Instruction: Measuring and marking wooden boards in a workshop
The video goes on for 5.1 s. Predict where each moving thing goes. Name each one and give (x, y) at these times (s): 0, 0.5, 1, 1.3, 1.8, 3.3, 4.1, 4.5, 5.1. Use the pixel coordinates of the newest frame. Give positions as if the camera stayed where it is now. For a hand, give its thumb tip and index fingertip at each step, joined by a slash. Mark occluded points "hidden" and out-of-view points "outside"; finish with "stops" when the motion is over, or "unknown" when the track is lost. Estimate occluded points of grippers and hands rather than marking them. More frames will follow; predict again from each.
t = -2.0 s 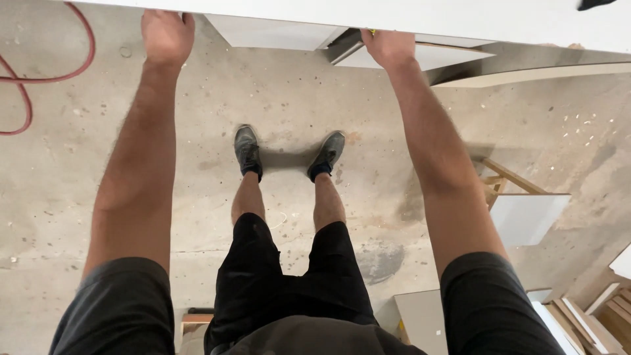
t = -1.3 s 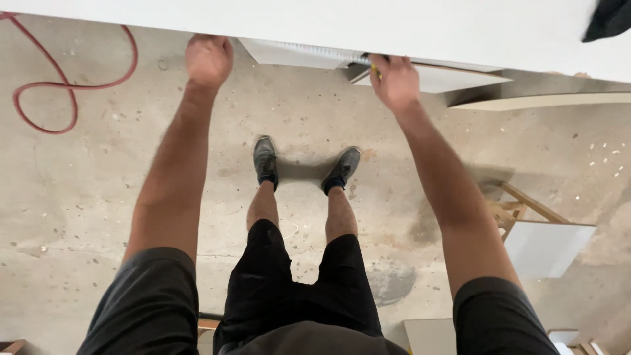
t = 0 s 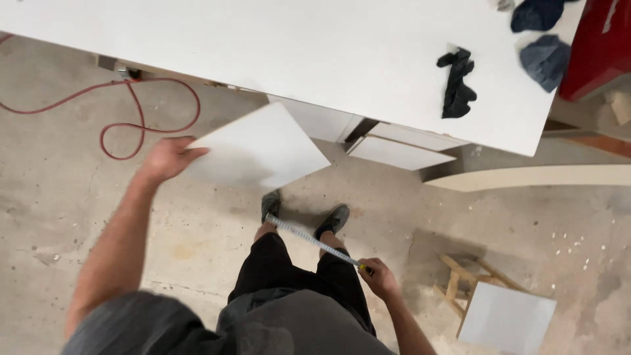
white board with brown back: (256, 148) (147, 78) (219, 51) (221, 62) (230, 60) (221, 57) (228, 51) (211, 46) (215, 42)
yellow and black tape measure: (366, 269) (355, 239) (276, 186) (198, 150) (156, 136) (148, 141) (266, 118) (335, 127) (334, 128)
left hand: (207, 151)/(200, 148) (23, 129)/(25, 140) (104, 46)/(100, 53) (111, 72)/(117, 85) (126, 80)/(130, 93) (106, 72)/(112, 81) (116, 101)/(112, 88) (98, 98)/(95, 83) (94, 88)/(92, 70)
right hand: (359, 271)/(359, 263) (346, 243)/(343, 234) (263, 187)/(267, 175) (183, 137)/(200, 135) (140, 122)/(161, 123) (130, 137)/(150, 131) (260, 123)/(259, 110) (332, 130)/(324, 118) (332, 133)/(325, 119)

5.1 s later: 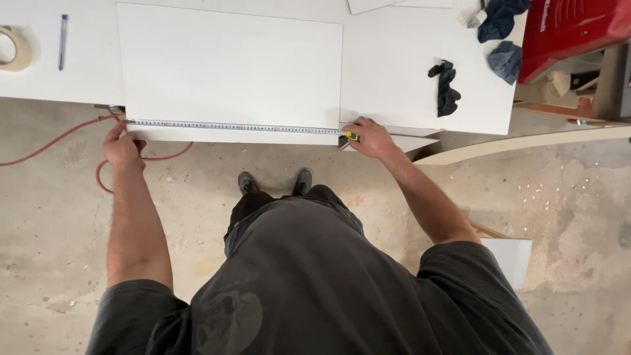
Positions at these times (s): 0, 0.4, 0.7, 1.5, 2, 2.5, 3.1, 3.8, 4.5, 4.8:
white board with brown back: (233, 77) (237, 76) (240, 80) (235, 26) (246, 54) (209, 51) stops
yellow and black tape measure: (351, 136) (331, 141) (368, 114) (386, 111) stops
roll of masking tape: (10, 48) (10, 48) (10, 48) (10, 48) (10, 48) (32, 50) (9, 62) (12, 49) (16, 38) (11, 39)
left hand: (131, 138)/(125, 122) (201, 152)/(191, 138) (246, 142)/(248, 124) outside (130, 82)/(123, 78) (66, 58)/(48, 53) (34, 82)/(21, 58) (115, 72)/(117, 72) (54, 45)/(47, 43) (62, 51)/(44, 39)
right hand: (350, 141)/(342, 130) (326, 148)/(322, 132) (359, 120)/(363, 104) (342, 79)/(362, 64) (328, 70)/(336, 76) (286, 73)/(292, 71) (40, 70)/(50, 55) (113, 71)/(109, 62) (217, 54)/(229, 34) (217, 54)/(230, 38)

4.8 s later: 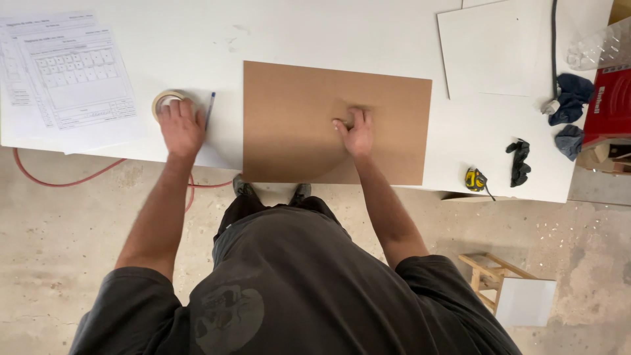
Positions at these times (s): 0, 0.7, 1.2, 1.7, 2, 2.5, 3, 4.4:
blue ballpoint pen: (209, 110) (321, 145) (363, 140) (358, 138) (362, 137) (257, 124) (194, 140) (209, 126)
left hand: (203, 112)/(193, 104) (305, 161)/(303, 152) (273, 159)/(266, 125) (270, 160)/(263, 125) (270, 160)/(263, 124) (260, 165)/(249, 143) (126, 157)/(117, 144) (164, 174)/(165, 163)
right hand: (336, 122)/(351, 109) (311, 143)/(308, 152) (349, 134)/(348, 131) (347, 132)/(346, 129) (349, 132)/(348, 128) (249, 142)/(261, 144) (180, 129)/(177, 129) (277, 158)/(282, 167)

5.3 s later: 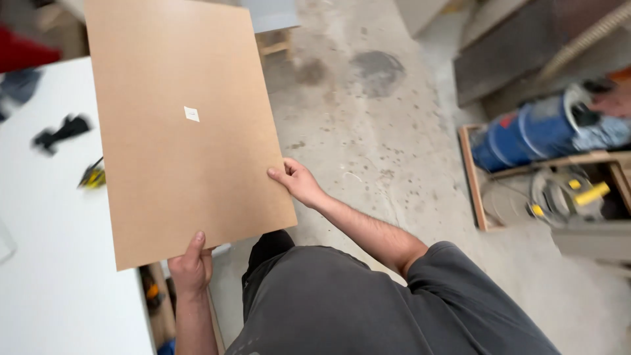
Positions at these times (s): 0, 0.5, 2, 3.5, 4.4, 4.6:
white board with brown back: (187, 128) (370, 91) (497, 44) hidden hidden hidden
small piece of masking tape: (191, 114) (374, 84) hidden hidden hidden hidden
left hand: (200, 235)/(187, 220) (367, 86)/(364, 85) (446, 8)/(439, 19) (287, 216)/(288, 220) (253, 242)/(259, 245) (254, 243)/(260, 245)
right hand: (272, 172)/(274, 168) (375, 94)/(375, 92) (515, 39)/(514, 42) (208, 204)/(193, 203) (197, 202)/(192, 202) (209, 208)/(207, 210)

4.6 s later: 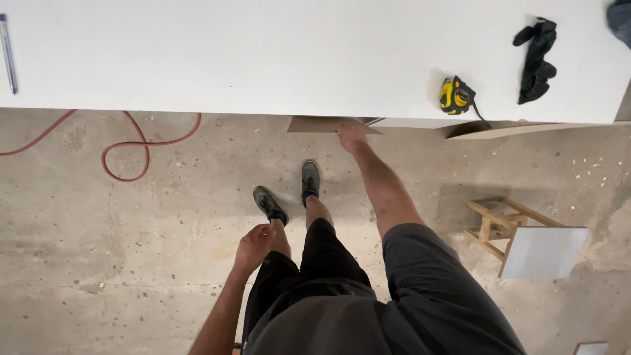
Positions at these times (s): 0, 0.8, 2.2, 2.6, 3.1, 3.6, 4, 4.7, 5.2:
white board with brown back: (330, 124) (242, 91) (221, 90) (228, 87) (238, 89) (245, 87) (258, 69) (235, 54) (212, 60)
yellow and black tape measure: (456, 96) (456, 96) (227, 249) (182, 242) (170, 245) (161, 245) (174, 236) (308, 142) (396, 141)
left hand: (275, 232)/(270, 227) (107, 155)/(99, 144) outside (152, 141)/(153, 123) (152, 149)/(152, 132) (152, 148)/(151, 131) (149, 131)/(148, 117) (104, 123)/(101, 121) (84, 158)/(66, 138)
right hand: (337, 133)/(336, 127) (377, 95)/(393, 81) (225, 243)/(222, 230) (181, 230)/(188, 217) (165, 234)/(175, 223) (153, 238)/(165, 227) (164, 230)/(175, 217) (299, 148)/(298, 133) (391, 145)/(382, 139)

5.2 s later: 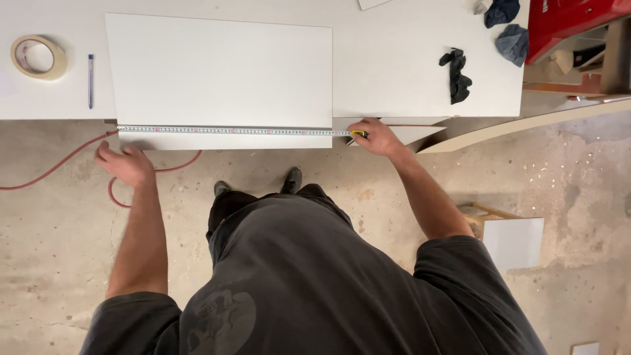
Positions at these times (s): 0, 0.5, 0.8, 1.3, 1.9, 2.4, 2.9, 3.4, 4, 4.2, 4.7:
white board with brown back: (223, 84) (226, 87) (205, 71) (231, 38) (253, 46) (235, 52) stops
yellow and black tape measure: (359, 133) (352, 114) (410, 81) (399, 92) stops
roll of masking tape: (38, 57) (38, 57) (38, 57) (38, 57) (38, 57) (102, 68) (133, 65) (175, 80) (131, 82) (91, 71) (41, 32)
small piece of masking tape: hidden hidden hidden hidden hidden hidden (159, 65) (195, 74) (236, 55) stops
left hand: (127, 154)/(116, 139) (212, 144)/(218, 131) (186, 93)/(184, 92) outside (85, 87)/(71, 78) (122, 84)/(121, 75) (153, 67)/(156, 63) (188, 63)/(191, 66) (139, 76)/(141, 76) (101, 62)/(100, 57) (82, 54)/(61, 25)
right hand: (355, 135)/(349, 132) (350, 115)/(345, 105) (401, 85)/(413, 71) (351, 64)/(356, 75) (327, 69)/(343, 61) (111, 69)/(117, 57) (158, 64)/(164, 56) (203, 67)/(198, 65) (237, 45)/(237, 35) (232, 54)/(236, 36) (241, 43)/(238, 35)

